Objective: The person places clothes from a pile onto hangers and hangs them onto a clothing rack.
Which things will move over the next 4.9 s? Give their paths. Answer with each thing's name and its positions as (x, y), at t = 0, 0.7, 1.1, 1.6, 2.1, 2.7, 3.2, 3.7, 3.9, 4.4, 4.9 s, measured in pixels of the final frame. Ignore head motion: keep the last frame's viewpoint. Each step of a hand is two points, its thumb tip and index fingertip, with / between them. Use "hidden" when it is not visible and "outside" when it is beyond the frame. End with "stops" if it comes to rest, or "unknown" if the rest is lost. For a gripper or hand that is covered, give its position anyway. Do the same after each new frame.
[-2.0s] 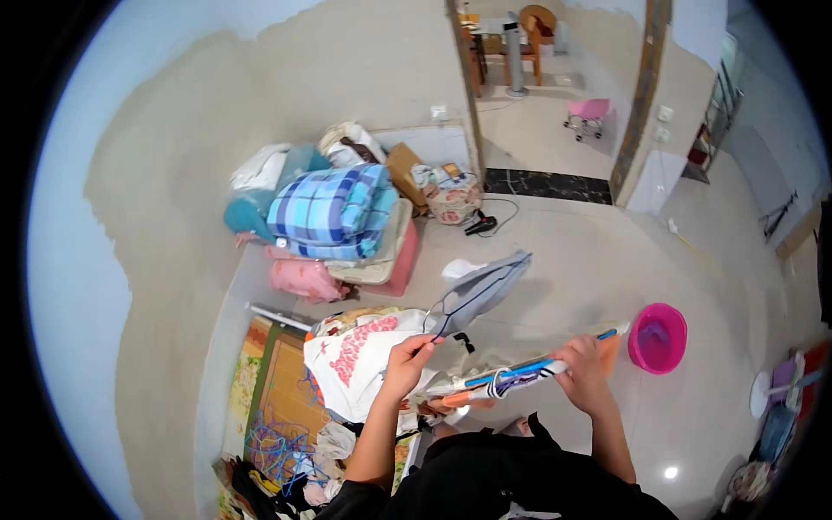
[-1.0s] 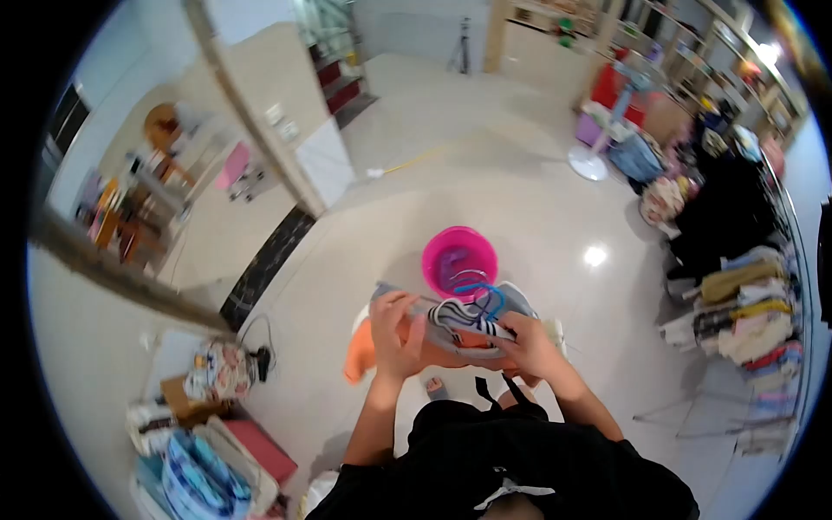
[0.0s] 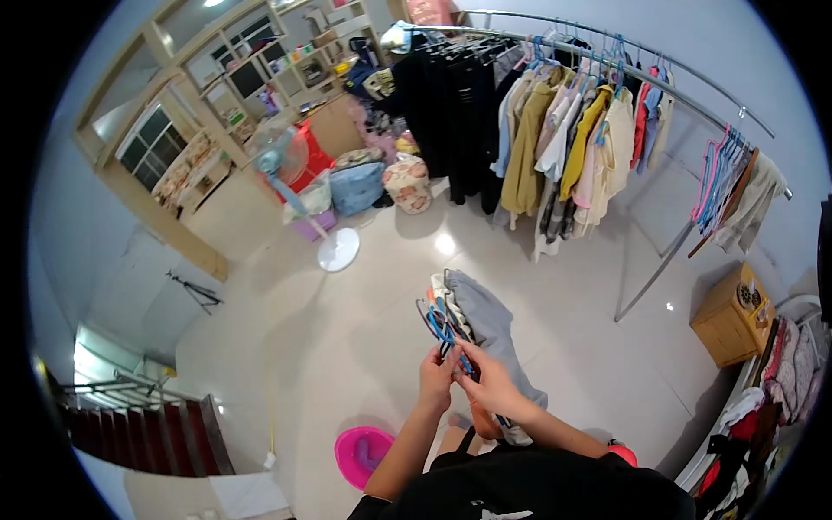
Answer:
gray garment on thin dark hanger: (491, 331) (524, 268) (596, 268) (646, 224) (673, 197) (680, 173) (684, 157) (701, 139) stops
cream garment on blue hanger: (455, 312) (483, 225) (547, 184) (671, 199) (690, 158) (666, 139) (685, 104) (688, 100) (688, 95) (700, 76) (700, 72)
orange top with striped collar on hanger: (462, 370) (479, 274) (513, 259) (617, 272) (641, 223) (652, 185) (662, 146) (657, 136) (656, 135) (661, 128) (663, 130)
left hand: (458, 350)/(456, 350) (476, 225)/(476, 221) (523, 191)/(523, 190) (655, 203)/(654, 206) (680, 164)/(678, 166) (684, 136)/(684, 136) (681, 109)/(683, 110) (677, 100)/(679, 102) (677, 98)/(678, 100) (674, 87)/(676, 90) (678, 89)/(679, 94)
right hand: (461, 375)/(459, 347) (562, 226)/(563, 221) (637, 215)/(635, 209) (656, 213)/(659, 203) (670, 186)/(683, 184) (677, 146)/(679, 146) (705, 119)/(704, 116) (698, 121)/(699, 118) (680, 110)/(682, 109) (692, 102)/(691, 100) (680, 105)/(685, 101)

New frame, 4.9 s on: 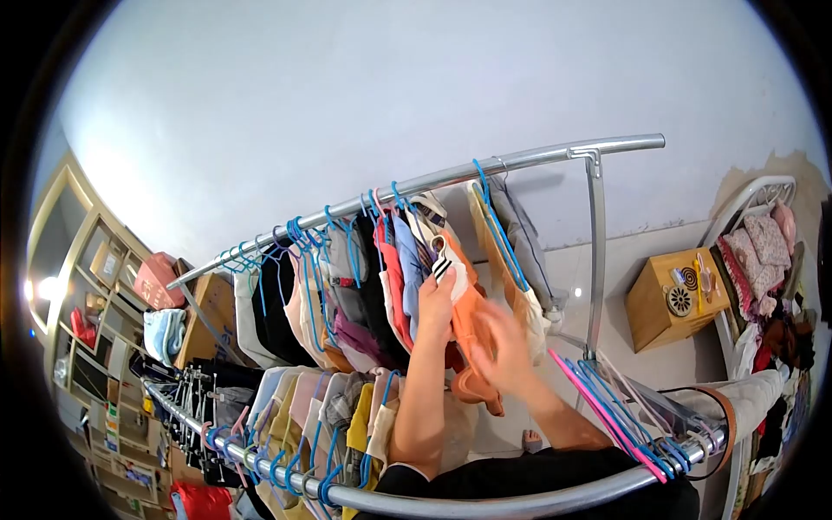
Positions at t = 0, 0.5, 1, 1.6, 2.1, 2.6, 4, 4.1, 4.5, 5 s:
cream garment on blue hanger: (510, 266) (510, 266) (510, 266) (484, 252) (497, 300) (497, 300) (497, 300) (497, 300) hidden hidden
orange top with striped collar on hanger: (471, 325) (478, 327) (472, 286) (471, 297) (471, 297) (471, 297) (471, 297) (471, 297) hidden hidden
pair of pink and blue empty hangers: (603, 413) (603, 413) (603, 413) (603, 413) (603, 413) (610, 416) outside outside hidden hidden
left hand: (450, 268)/(457, 266) (460, 272)/(465, 264) (444, 298)/(437, 281) (438, 312)/(427, 294) (512, 397)/(511, 379) (577, 507)/(587, 499) unknown
right hand: (481, 342)/(485, 314) (482, 340)/(474, 321) (472, 293)/(474, 281) (491, 291)/(497, 264) (492, 404)/(493, 389) outside unknown

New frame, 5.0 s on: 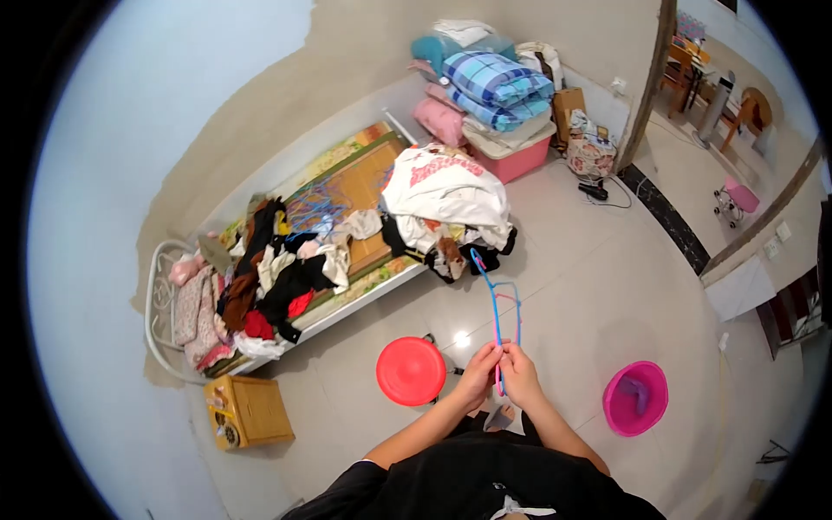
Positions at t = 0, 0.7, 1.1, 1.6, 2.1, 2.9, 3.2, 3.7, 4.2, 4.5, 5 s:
pair of pink and blue empty hangers: (498, 318) (473, 213) (394, 221) (316, 220) stops
white sweatshirt with pink print on blue hanger: (446, 188) (446, 188) (446, 188) (446, 188) (446, 188) (447, 175) (463, 165) (462, 155) (401, 186) (330, 236) (253, 312)
cream patterned shirt on purple hanger: hidden hidden (442, 152) (442, 152) (442, 152) (423, 190) (438, 195) (410, 171) (297, 218) (256, 294) (240, 397)
left hand: (498, 347)/(508, 343) (451, 202)/(457, 201) (381, 188)/(385, 189) (356, 210)/(353, 217) (400, 203)/(398, 207) (396, 205)/(392, 208) (408, 209)/(407, 213) (382, 193)/(382, 194) (281, 269)/(281, 271) (267, 356)/(263, 355) (268, 429)/(266, 430)
right hand: (503, 353)/(499, 348) (464, 213)/(459, 212) (424, 181)/(421, 182) (413, 178)/(412, 181) (409, 181)/(411, 183) (427, 146)/(430, 145) (437, 137)/(443, 133) (470, 121)/(467, 119) (404, 125)/(397, 131) (321, 169)/(315, 176) (230, 263)/(223, 272)

